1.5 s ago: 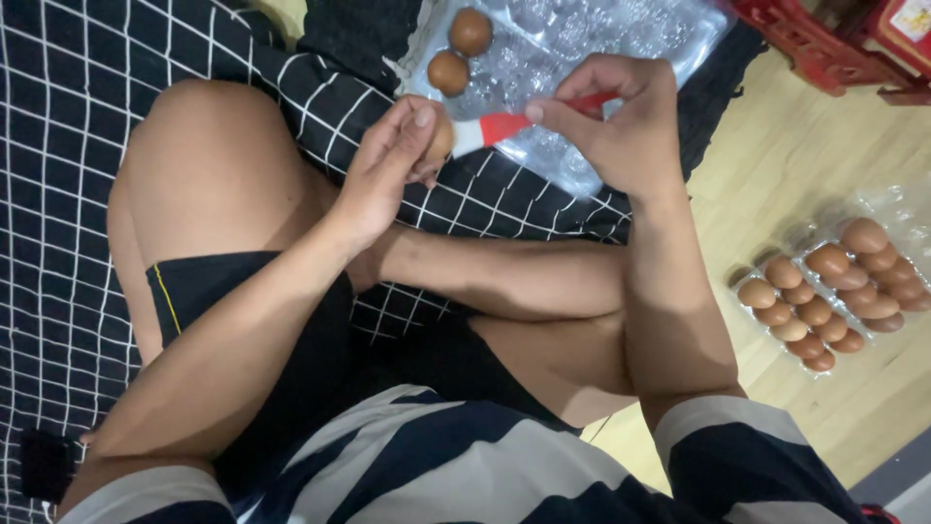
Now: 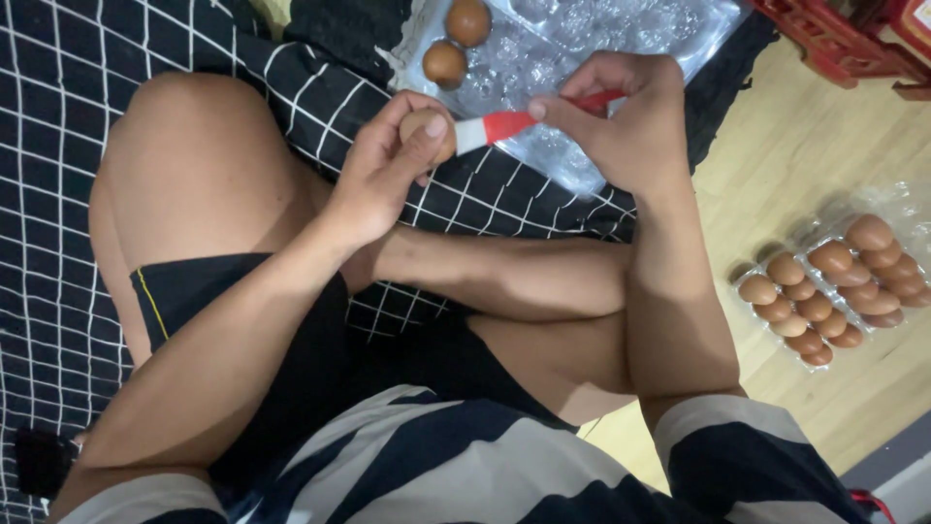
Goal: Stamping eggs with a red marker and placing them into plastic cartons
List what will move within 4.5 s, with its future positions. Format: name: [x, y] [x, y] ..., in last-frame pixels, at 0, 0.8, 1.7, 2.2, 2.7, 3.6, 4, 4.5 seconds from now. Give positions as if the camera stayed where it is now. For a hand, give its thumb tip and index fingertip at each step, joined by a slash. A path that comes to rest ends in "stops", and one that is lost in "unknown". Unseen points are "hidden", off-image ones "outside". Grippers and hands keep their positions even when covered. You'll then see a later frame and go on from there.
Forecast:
brown egg: [428, 135] [429, 137] [429, 137] [428, 137] [429, 139] [428, 138] [429, 133] [453, 156]
red brush with white tip: [524, 118] [526, 116] [529, 118] [527, 117] [528, 120] [534, 104] stops
left hand: [440, 125]/[446, 130] [442, 127]/[449, 133] [442, 129]/[451, 126] [444, 128]/[451, 127] [446, 130]/[451, 129] [440, 127]/[449, 119] [436, 121]/[445, 110] [458, 148]/[468, 135]
right hand: [527, 101]/[563, 113] [533, 92]/[565, 106] [535, 98]/[565, 102] [534, 95]/[563, 106] [536, 96]/[565, 109] [540, 99]/[565, 98] [536, 93]/[559, 87] [539, 96]/[562, 90]

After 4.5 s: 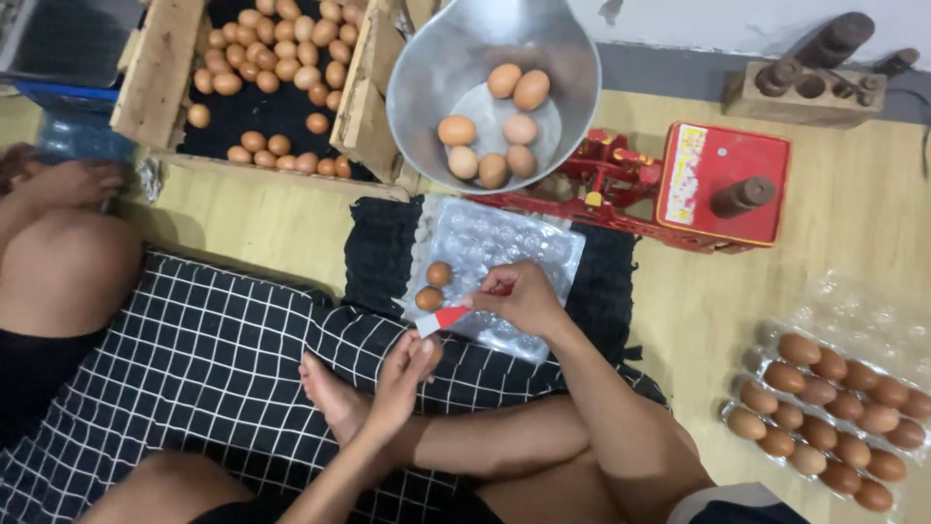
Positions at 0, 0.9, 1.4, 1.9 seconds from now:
brown egg: [426, 349] [429, 334] [423, 324] [444, 316]
red brush with white tip: [461, 310] [452, 305] [462, 299] [475, 288]
left hand: [426, 343]/[436, 336] [416, 322]/[427, 315] [417, 307]/[432, 295] [426, 298]/[444, 291]
right hand: [466, 304]/[479, 299] [453, 294]/[475, 301] [472, 298]/[486, 294] [481, 288]/[498, 285]

